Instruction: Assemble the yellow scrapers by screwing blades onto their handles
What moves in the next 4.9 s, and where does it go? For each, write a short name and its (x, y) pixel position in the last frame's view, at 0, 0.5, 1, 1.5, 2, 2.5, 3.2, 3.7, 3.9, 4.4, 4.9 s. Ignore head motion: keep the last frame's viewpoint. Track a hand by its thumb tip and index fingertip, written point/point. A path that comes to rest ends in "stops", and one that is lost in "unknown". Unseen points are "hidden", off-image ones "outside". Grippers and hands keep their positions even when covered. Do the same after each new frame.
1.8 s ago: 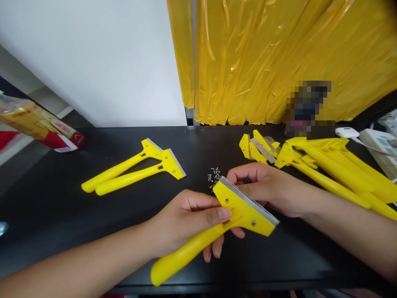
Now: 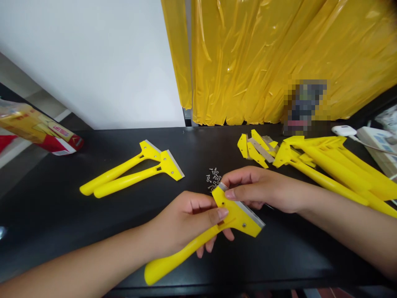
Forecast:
yellow scraper with blade: (206, 235) (207, 233) (207, 231) (204, 228) (190, 198) (188, 196) (188, 195) (186, 194) (187, 192) (194, 205) (193, 207)
small screwdriver: hidden hidden hidden hidden (252, 152) (251, 158) (242, 167) (249, 165) (250, 163) (259, 157) (251, 162)
small silver screw: hidden hidden hidden hidden hidden hidden hidden hidden (220, 168) (212, 164) (206, 170)
left hand: (231, 210)/(230, 228) (232, 210)/(231, 231) (230, 207)/(226, 214) (225, 200)/(222, 205) (199, 166)/(195, 175) (195, 164)/(192, 172) (196, 163)/(192, 173) (193, 162)/(190, 169) (192, 161)/(189, 168) (203, 168)/(204, 180) (204, 169)/(206, 183)
right hand: (221, 196)/(223, 201) (225, 197)/(226, 204) (227, 196)/(235, 201) (222, 190)/(235, 194) (249, 137)/(248, 150) (237, 161)/(237, 163) (230, 173)/(229, 171) (234, 170)/(233, 170) (241, 166)/(241, 164) (259, 159)/(256, 155) (247, 165)/(243, 162)

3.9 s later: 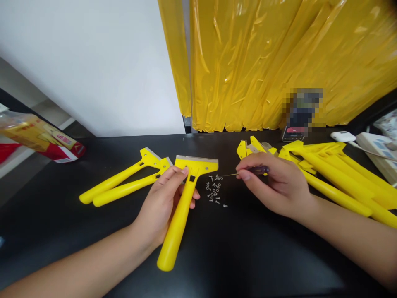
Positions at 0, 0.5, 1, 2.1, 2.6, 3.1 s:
yellow scraper with blade: (185, 201) (192, 214) (192, 217) (193, 216) (195, 218) (198, 222)
small screwdriver: (248, 171) (257, 166) (248, 171) (247, 175) (249, 182) (241, 196)
small silver screw: (219, 176) (210, 173) (204, 179) (203, 179) (206, 183) (212, 189)
left hand: (191, 169)/(188, 175) (202, 176)/(203, 188) (203, 177)/(205, 191) (203, 178)/(204, 191) (207, 181)/(207, 195) (212, 188)/(213, 201)
right hand: (239, 174)/(239, 173) (257, 168)/(253, 164) (244, 174)/(241, 171) (242, 179)/(238, 176) (244, 185)/(239, 184) (252, 208)/(237, 210)

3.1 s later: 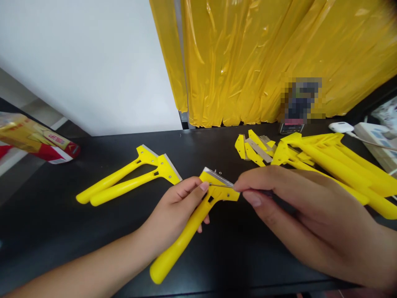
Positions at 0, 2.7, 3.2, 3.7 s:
small screwdriver: (239, 190) (242, 202) (240, 205) (238, 203)
right hand: (250, 201)/(235, 204) (255, 220)/(247, 213) (260, 227)/(247, 215) (264, 235)/(238, 210)

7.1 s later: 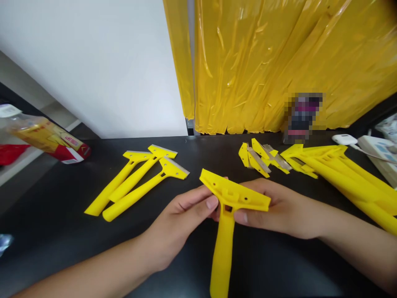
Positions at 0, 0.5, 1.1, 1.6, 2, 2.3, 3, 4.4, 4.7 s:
small screwdriver: hidden (262, 192) (288, 191) stops
yellow scraper handle: (226, 225) (195, 207) (194, 212) (195, 213) (193, 214) (192, 216) (197, 234) (191, 248) (191, 248)
metal scraper blade: (259, 161) (259, 161) (256, 155) (262, 150) (251, 172) (253, 161) (223, 189) (226, 202) (225, 202)
yellow blade cover plate: (256, 165) (256, 165) (258, 159) (260, 154) (251, 180) (245, 176) stops
left hand: (218, 198)/(232, 190) (201, 175)/(209, 178) (205, 179)/(211, 185) (208, 180)/(211, 185) (208, 182)/(211, 187) (211, 183)/(212, 189) (221, 201)/(220, 212) (228, 214)/(220, 222) (227, 210)/(221, 219)
right hand: (231, 223)/(220, 223) (264, 200)/(265, 201) (255, 164)/(264, 164) (268, 155)/(272, 161) (256, 176)/(262, 182) (253, 168)/(259, 173) (228, 190)/(224, 193) (219, 207)/(232, 209) (218, 208)/(232, 209)

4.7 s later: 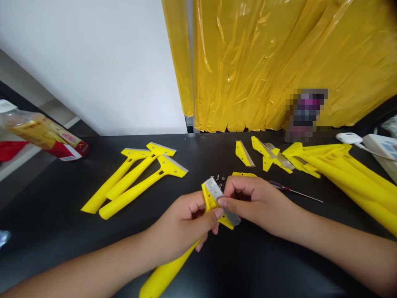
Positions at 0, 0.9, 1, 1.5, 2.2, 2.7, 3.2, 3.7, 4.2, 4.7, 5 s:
yellow scraper handle: (188, 248) (185, 230) (186, 229) (184, 231) (188, 250) (189, 250) (190, 235) (192, 240) (194, 240) (194, 240) (195, 235)
metal scraper blade: (222, 201) (209, 189) (210, 188) (210, 188) (226, 217) (214, 202) (202, 184) (211, 188) (219, 195) (220, 197) (220, 192)
yellow blade cover plate: (244, 175) (251, 181) (251, 181) (240, 172) (223, 202) (217, 200) (217, 194) (223, 198) (225, 188) (224, 190) (227, 185)
left hand: (225, 210)/(219, 219) (214, 192)/(210, 205) (213, 190)/(209, 203) (214, 191)/(210, 202) (223, 209)/(216, 215) (220, 206)/(215, 212) (209, 193)/(215, 203) (216, 192)/(223, 204) (219, 197)/(223, 207) (218, 197)/(225, 206) (217, 193)/(224, 200)
right hand: (215, 208)/(230, 209) (248, 172)/(252, 169) (250, 176)/(253, 172) (238, 177)/(248, 179) (219, 195)/(229, 204) (213, 194)/(222, 198) (220, 189)/(217, 195) (217, 194)/(226, 203) (221, 186)/(221, 195) (220, 187)/(224, 197) (224, 183)/(220, 176)

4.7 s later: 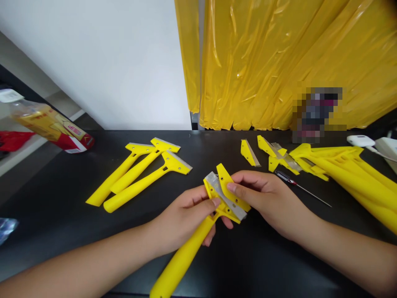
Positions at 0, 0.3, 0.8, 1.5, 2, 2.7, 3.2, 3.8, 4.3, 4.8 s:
yellow scraper handle: (198, 238) (200, 232) (202, 234) (198, 228) (198, 233) (198, 233) (197, 233) (201, 200) (237, 226) (220, 261)
metal scraper blade: (226, 195) (225, 191) (216, 174) (219, 177) (220, 182) (224, 186) (223, 185) (243, 224) (273, 226) (266, 235)
yellow blade cover plate: (231, 189) (234, 184) (220, 188) (220, 190) (220, 194) (219, 193) (218, 193) hidden hidden hidden
left hand: (224, 196)/(230, 205) (222, 191)/(229, 198) (226, 196)/(232, 199) (219, 189)/(223, 194) (223, 194)/(226, 201) (225, 197)/(225, 201) (223, 193)/(225, 199) (207, 214)/(230, 202) (237, 231)/(235, 199) (252, 234)/(262, 255)
right hand: (226, 186)/(229, 196) (230, 181)/(226, 174) (226, 193)/(220, 184) (221, 185)/(218, 188) (219, 191)/(226, 197) (225, 185)/(230, 193) (227, 184)/(232, 193) (229, 192)/(230, 205) (236, 204)/(249, 210) (232, 208)/(252, 220)

